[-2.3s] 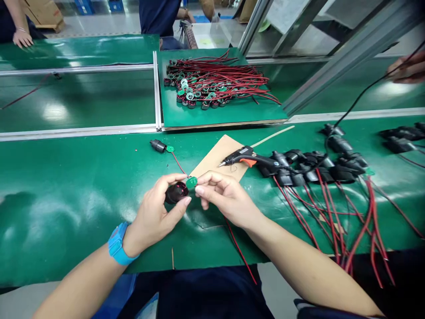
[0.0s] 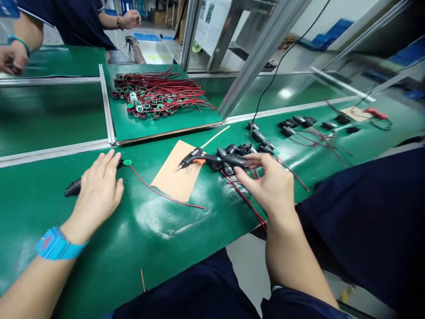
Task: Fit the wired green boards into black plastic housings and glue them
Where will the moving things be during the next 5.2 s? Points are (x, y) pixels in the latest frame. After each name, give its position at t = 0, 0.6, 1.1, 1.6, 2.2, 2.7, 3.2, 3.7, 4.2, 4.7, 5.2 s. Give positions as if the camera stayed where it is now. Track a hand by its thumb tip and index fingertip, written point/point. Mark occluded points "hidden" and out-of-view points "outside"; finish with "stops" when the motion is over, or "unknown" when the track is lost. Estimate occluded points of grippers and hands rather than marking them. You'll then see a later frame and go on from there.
black housing with wired green board: (251, 163) (241, 152) hidden hidden hidden hidden hidden hidden hidden hidden hidden
black housing with wired green board: (120, 164) (119, 171) (118, 199) (129, 207) (129, 207) (128, 210) (127, 213) (142, 206) (145, 206) (140, 208) (136, 211)
black hot glue gun: (198, 157) (198, 157) (197, 152) (196, 167) (191, 170) (198, 154) stops
left hand: (124, 178)/(122, 154) (128, 176)/(121, 163) (135, 197)/(127, 188) (146, 208)/(139, 196) (148, 208)/(140, 196) (147, 210)/(139, 199) (144, 211)/(137, 201) (153, 213)/(155, 194) (154, 212)/(157, 196) (143, 204)/(150, 207) (139, 208)/(147, 209)
right hand: (239, 168)/(245, 160) (228, 149)/(231, 147) (195, 159)/(203, 156) (184, 175)/(188, 165) (185, 175)/(184, 171) (192, 167)/(201, 158) (170, 196)/(169, 185) (162, 197)/(159, 197) (164, 210)/(148, 207) (160, 208)/(145, 205) (170, 228)/(158, 217)

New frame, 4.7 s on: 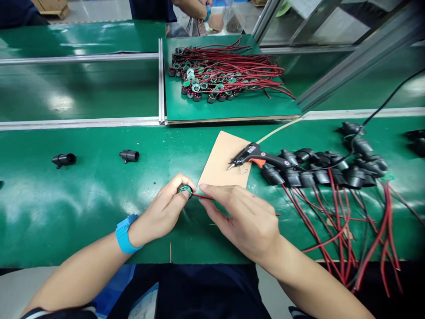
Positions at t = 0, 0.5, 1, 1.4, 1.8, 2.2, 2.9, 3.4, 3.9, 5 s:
black housing with wired green board: (185, 191) (180, 193) (240, 211) (317, 190) hidden hidden hidden hidden hidden hidden
black plastic housing: (129, 156) (129, 156) (129, 156) (129, 156) (129, 156) (129, 156) (129, 156) (129, 156) (129, 156) (160, 172)
left hand: (187, 189)/(194, 194) (182, 192)/(189, 194) (245, 220)/(248, 208) (317, 205)/(326, 195) (331, 197)/(367, 182) (309, 294)/(319, 290) (274, 294)/(290, 276) (234, 264)/(243, 244) (100, 152)/(85, 137) (175, 173)/(170, 174)
right hand: (207, 199)/(194, 191) (214, 223)/(207, 208) (362, 272)/(327, 254) outside/(387, 259) outside/(418, 214) (394, 170)/(405, 161) (295, 197)/(312, 180) (299, 192)/(317, 163) (208, 198)/(201, 178) (198, 90)/(202, 76)

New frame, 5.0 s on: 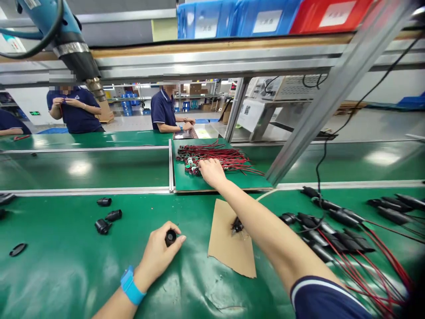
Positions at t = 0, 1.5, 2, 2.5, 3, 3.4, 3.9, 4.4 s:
black plastic housing: (171, 237) (188, 287) (196, 273) (191, 268) (203, 269) (204, 269) (209, 267) (187, 255)
wired green board with coil: hidden (220, 261) (230, 256) (225, 255) (214, 254) (212, 261) (213, 261) (199, 252)
left hand: (184, 236)/(180, 238) (198, 275)/(202, 256) (210, 286)/(207, 260) (204, 273)/(198, 259) (209, 284)/(210, 262) (205, 276)/(209, 258) (204, 280)/(211, 262) (194, 267)/(193, 253)
right hand: (197, 172)/(198, 165) (209, 267)/(209, 271) (217, 256)/(219, 261) (212, 255)/(215, 262) (215, 253)/(211, 252) (212, 272)/(203, 253) (207, 274)/(204, 249) (205, 266)/(201, 245)

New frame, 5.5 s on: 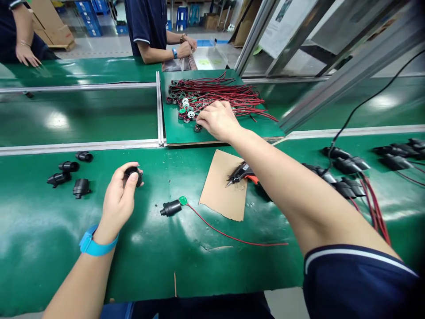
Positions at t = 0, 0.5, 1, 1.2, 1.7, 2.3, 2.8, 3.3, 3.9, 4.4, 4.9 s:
black plastic housing: (132, 175) (141, 186) (185, 226) (191, 237) (191, 235) (196, 233) (196, 232) (173, 223) (164, 215) stops
wired green board with coil: (199, 127) (186, 127) (252, 274) (230, 248) (210, 222) (210, 222) (207, 225) (185, 217) (178, 209) stops
black plastic housing: hidden hidden hidden hidden hidden hidden hidden hidden (88, 157) (144, 173) (149, 185)
wired green board with coil: hidden hidden hidden hidden hidden hidden hidden hidden hidden (186, 116) (186, 129)
left hand: (136, 174)/(137, 165) (153, 183)/(148, 176) (194, 236)/(191, 220) (201, 249)/(201, 233) (202, 250)/(201, 231) (200, 242)/(207, 227) (193, 235)/(204, 222) (181, 229)/(171, 215) (90, 162)/(92, 155) (147, 174)/(149, 165) (163, 180)/(160, 180)
right hand: (198, 120)/(197, 123) (178, 134)/(179, 127) (228, 291)/(218, 258) (202, 268)/(201, 242) (213, 228)/(206, 226) (214, 230)/(199, 223) (194, 238)/(193, 216) (200, 222)/(196, 206) (228, 137)/(224, 132) (187, 120)/(185, 118) (189, 133)/(180, 129)

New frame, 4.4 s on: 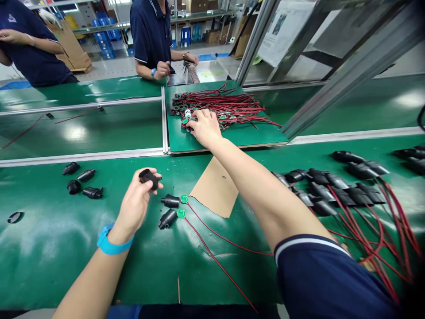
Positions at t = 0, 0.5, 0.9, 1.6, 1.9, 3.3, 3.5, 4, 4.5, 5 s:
black plastic housing: (149, 179) (154, 189) (155, 200) (177, 228) (174, 226) (197, 233) (197, 237) (202, 239) (182, 256) (186, 260)
wired green board with coil: (188, 126) (189, 137) (176, 196) (214, 228) (209, 232) (235, 222) (219, 233) (212, 223) (191, 247) (196, 253)
left hand: (152, 179)/(153, 171) (166, 186)/(163, 185) (167, 198)/(170, 195) (205, 255)/(198, 227) (205, 244)/(194, 222) (199, 246)/(203, 231) (205, 257)/(208, 236) (206, 258)/(211, 233) (190, 275)/(194, 247) (185, 270)/(191, 247)
right hand: (190, 130)/(187, 128) (192, 141)/(183, 138) (179, 201)/(162, 195) (198, 233)/(196, 228) (195, 230)/(193, 224) (213, 224)/(212, 219) (208, 235)/(203, 230) (210, 231)/(198, 229) (203, 258)/(184, 247) (192, 264)/(177, 246)

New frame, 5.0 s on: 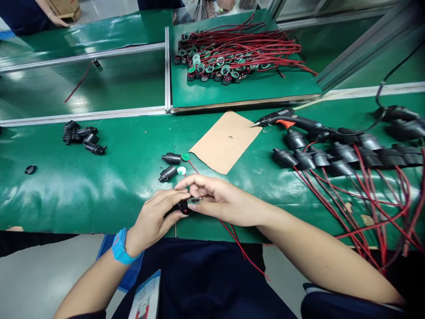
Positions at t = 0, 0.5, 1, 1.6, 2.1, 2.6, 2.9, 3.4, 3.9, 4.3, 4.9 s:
black plastic housing: (185, 206) (182, 210) (156, 174) stops
wired green board with coil: (195, 201) (196, 203) (171, 171) stops
black plastic housing: hidden hidden hidden (97, 163) (106, 155) (150, 161) (146, 179) (166, 206) (182, 208) (188, 210) (181, 208)
wired green board with coil: hidden hidden hidden (232, 76) (210, 88) (170, 125) (183, 178) (212, 203) (230, 190) (209, 210) (193, 201)
left hand: (184, 213)/(190, 196) (185, 218)/(191, 200) (116, 152)/(120, 144) (103, 164)/(103, 158) (108, 158)/(103, 149) (148, 138)/(164, 140) (164, 185)/(169, 170) (195, 218)/(183, 196) (207, 226)/(189, 206) (204, 231)/(196, 205) (189, 219)/(186, 199)
right hand: (189, 206)/(175, 192) (188, 212)/(184, 189) (208, 170)/(206, 161) (230, 79)/(229, 78) (203, 97)/(200, 82) (166, 132)/(164, 120) (188, 179)/(163, 169) (190, 207)/(188, 200) (205, 194)/(204, 190) (197, 215)/(185, 203) (197, 203)/(180, 196)

